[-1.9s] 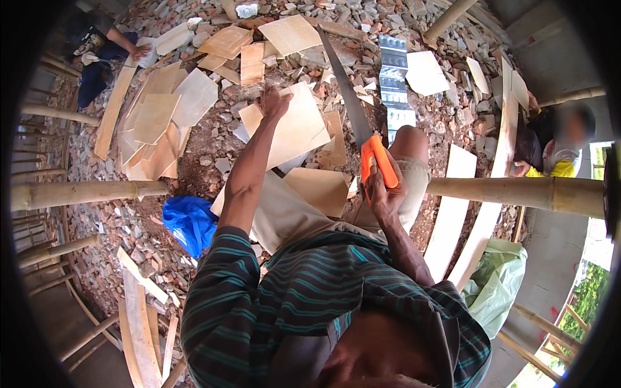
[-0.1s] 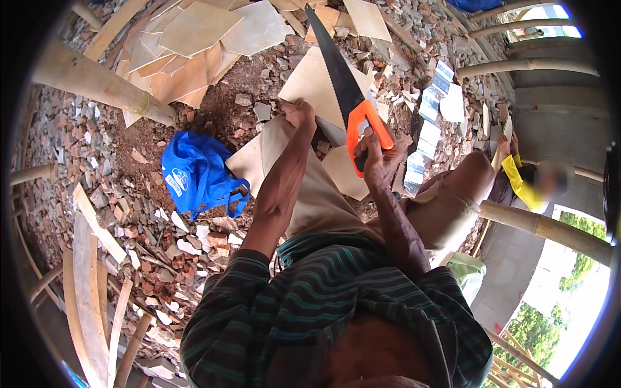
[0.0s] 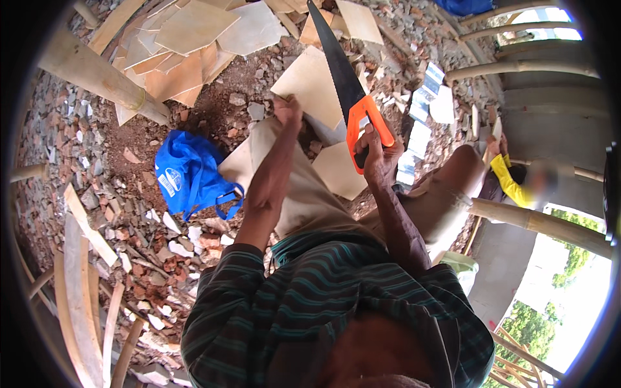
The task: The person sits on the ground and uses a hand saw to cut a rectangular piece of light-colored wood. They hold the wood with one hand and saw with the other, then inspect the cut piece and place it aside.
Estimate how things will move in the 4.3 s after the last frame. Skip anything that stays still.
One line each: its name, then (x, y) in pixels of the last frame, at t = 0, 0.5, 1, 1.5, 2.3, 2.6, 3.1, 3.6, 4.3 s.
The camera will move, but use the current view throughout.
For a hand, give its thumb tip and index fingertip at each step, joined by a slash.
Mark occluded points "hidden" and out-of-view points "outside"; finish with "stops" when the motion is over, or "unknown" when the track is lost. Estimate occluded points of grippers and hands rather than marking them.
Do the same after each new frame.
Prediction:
hand saw with orange handle: (349, 92) (320, 110) (324, 113) (323, 127) (321, 135) (319, 129) (329, 138) (315, 117) (327, 134)
left hand: (293, 96)/(285, 98) (279, 88)/(275, 91) (282, 90)/(279, 94) (280, 89)/(277, 90) (282, 83)/(279, 88) stops
right hand: (371, 128)/(368, 119) (338, 142)/(341, 128) (334, 148)/(341, 131) (341, 160)/(347, 141) (335, 171)/(343, 152) (335, 168)/(339, 149) (346, 174)/(351, 155) (336, 157)/(340, 143) (345, 164)/(347, 146)

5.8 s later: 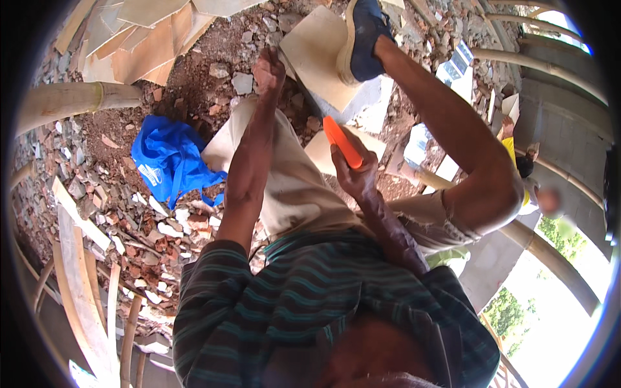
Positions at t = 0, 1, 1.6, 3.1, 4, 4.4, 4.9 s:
hand saw with orange handle: (316, 109) (318, 107) (309, 141) (329, 125) (319, 105) (335, 125) (336, 127)
right hand: (344, 165)/(349, 144) (347, 163)/(351, 142) (347, 197)/(350, 177) (349, 162)/(353, 142) (351, 161)/(352, 144) (357, 167)/(360, 144) (358, 164)/(361, 144)

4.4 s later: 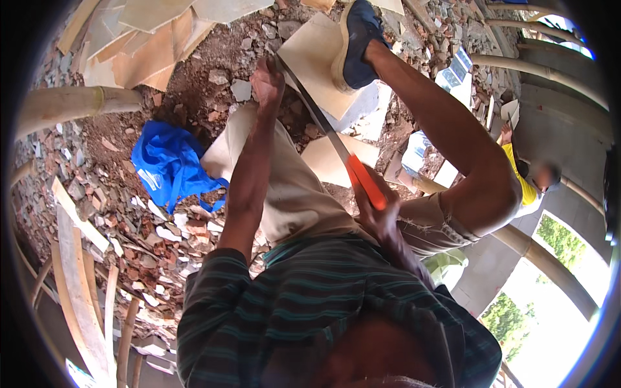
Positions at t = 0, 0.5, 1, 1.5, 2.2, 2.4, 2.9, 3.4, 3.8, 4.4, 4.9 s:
hand saw with orange handle: (332, 134) (333, 136) (317, 112) (338, 139) (370, 102) (373, 118) (444, 121) (377, 95) (345, 120) (328, 110) (320, 121)
light-colored plywood board: (316, 61) (317, 62) (317, 63) (316, 63) (318, 61) (320, 61) (324, 63) (304, 62) (310, 71) (310, 71) (318, 76)
left hand: (272, 58)/(269, 62) (271, 58)/(269, 63) (272, 58)/(270, 64) (272, 59)/(271, 61) (294, 61)/(278, 60) (292, 60)/(284, 62) (289, 65)/(278, 69) (297, 90)/(292, 95) (310, 104)/(304, 111) (278, 75)/(253, 64) (276, 55)/(272, 59)
right hand: (353, 176)/(357, 153) (354, 173)/(358, 153) (349, 165)/(352, 145) (359, 175)/(363, 152) (390, 185)/(401, 161) (391, 200)/(401, 174) (442, 209)/(455, 182) (397, 163)/(405, 138) (366, 191)/(378, 163) (350, 166)/(359, 145) (343, 175)/(354, 151)

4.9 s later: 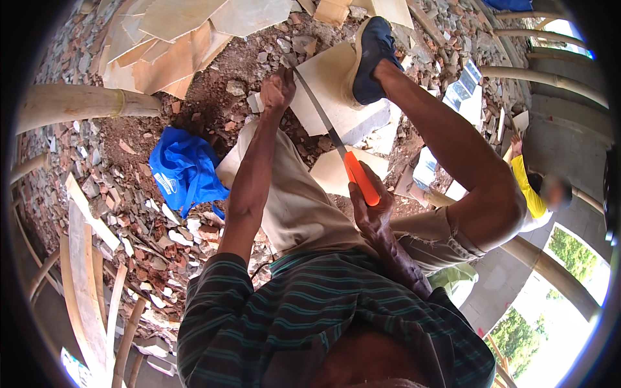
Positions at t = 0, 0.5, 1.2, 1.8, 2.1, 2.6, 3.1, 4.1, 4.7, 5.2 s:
hand saw with orange handle: (332, 133) (338, 146) (341, 140) (333, 127) (326, 119) (342, 139) (331, 119) (346, 117) (348, 129) (358, 133)
left hand: (291, 69)/(287, 73) (291, 73)/(286, 79) (291, 74)/(287, 81) (289, 75)/(286, 83) (289, 75)/(287, 83) (288, 73)/(286, 82) (291, 74)/(288, 81) (293, 72)/(289, 79) (282, 62)/(279, 74) (309, 67)/(297, 62)
right hand: (353, 186)/(364, 162) (358, 197)/(369, 174) (360, 180)/(366, 159) (360, 169)/(364, 150) (357, 165)/(358, 146) (369, 174)/(371, 153) (367, 167)/(367, 150) (378, 161)/(379, 143) (381, 168)/(381, 149) (393, 172)/(387, 167)

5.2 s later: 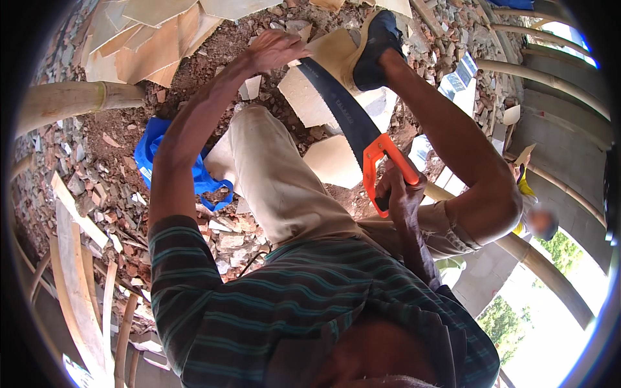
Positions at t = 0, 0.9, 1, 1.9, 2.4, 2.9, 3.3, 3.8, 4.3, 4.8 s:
hand saw with orange handle: (355, 124) (356, 116) (352, 109) (409, 118) (406, 118) (374, 116) (362, 67) (391, 108) (364, 75) (390, 51)
light-colored plywood board: (321, 78) (324, 77) (323, 78) (323, 73) (317, 35) (319, 33) (315, 39) (310, 40) (317, 41) (300, 44)
left hand: (304, 53)/(291, 47) (290, 80)/(281, 75) (289, 80)/(281, 75) (296, 77)/(290, 74) (330, 11)/outside (335, 13)/outside (323, 14)/outside (323, 12)/outside (327, 23)/(320, 8) (262, 23)/(240, 6)
right hand: (390, 166)/(384, 160) (395, 154)/(393, 141) (397, 150)/(394, 138) (439, 210)/(449, 182) (415, 206)/(445, 184) (394, 192)/(411, 171) (394, 143)/(410, 114) (424, 187)/(440, 158) (383, 159)/(405, 130) (387, 89)/(399, 72)

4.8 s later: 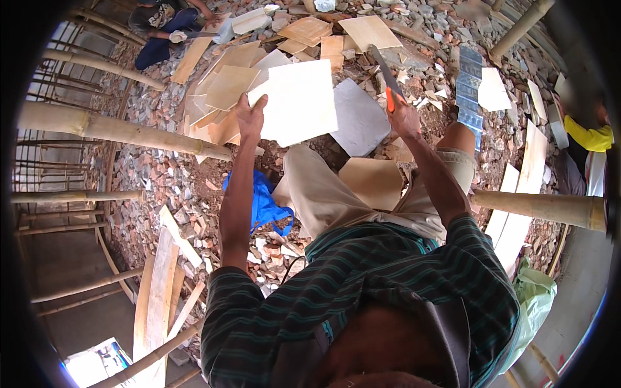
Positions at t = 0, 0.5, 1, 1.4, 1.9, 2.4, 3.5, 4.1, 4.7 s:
hand saw with orange handle: (388, 81) (389, 101) stops
light-colored plywood board: (296, 102) (378, 92) (495, 91) (488, 91) (489, 92) (488, 91) (487, 90) (488, 90) (497, 83)
left hand: (266, 97)/(256, 92) (332, 93)/(338, 97) (357, 121)/(339, 110) unknown
right hand: (388, 111)/(389, 92) (415, 103)/(414, 96) (505, 106)/(509, 106) (497, 104)/(501, 106) (499, 103)/(503, 105) (497, 104)/(501, 104) (496, 103)/(500, 104) (497, 101)/(502, 101) (506, 91)/(511, 94)

